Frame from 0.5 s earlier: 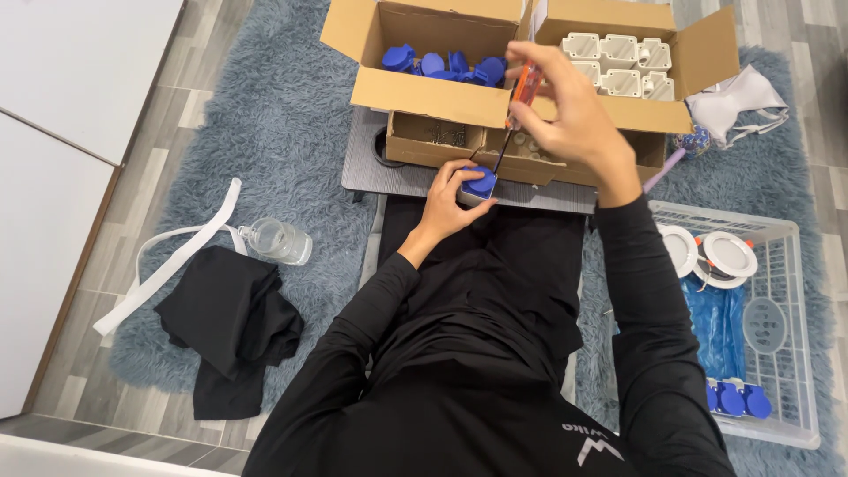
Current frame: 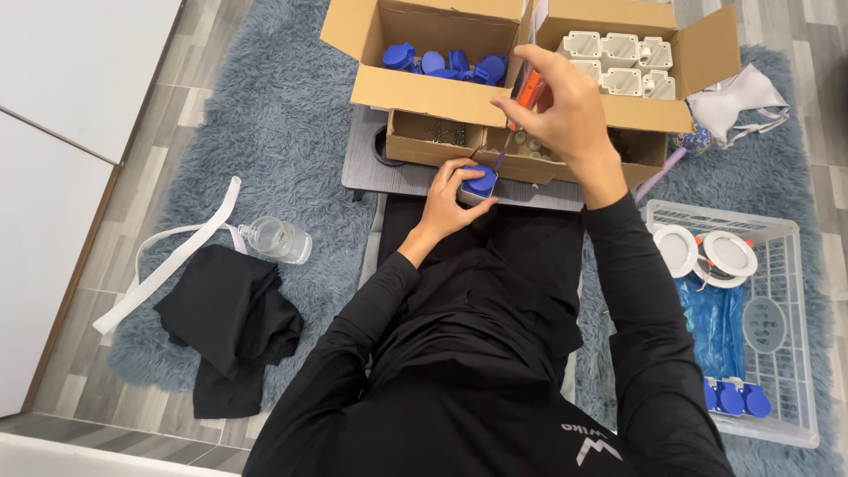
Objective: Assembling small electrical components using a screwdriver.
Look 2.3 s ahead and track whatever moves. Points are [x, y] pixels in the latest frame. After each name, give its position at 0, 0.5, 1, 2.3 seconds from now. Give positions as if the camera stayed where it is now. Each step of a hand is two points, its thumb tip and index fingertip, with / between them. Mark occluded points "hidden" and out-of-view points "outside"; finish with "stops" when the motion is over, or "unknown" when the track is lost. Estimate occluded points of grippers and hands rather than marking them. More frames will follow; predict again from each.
right hand: [497, 98]/[520, 51] [522, 120]/[511, 52] [493, 101]/[516, 42] [507, 110]/[514, 61]

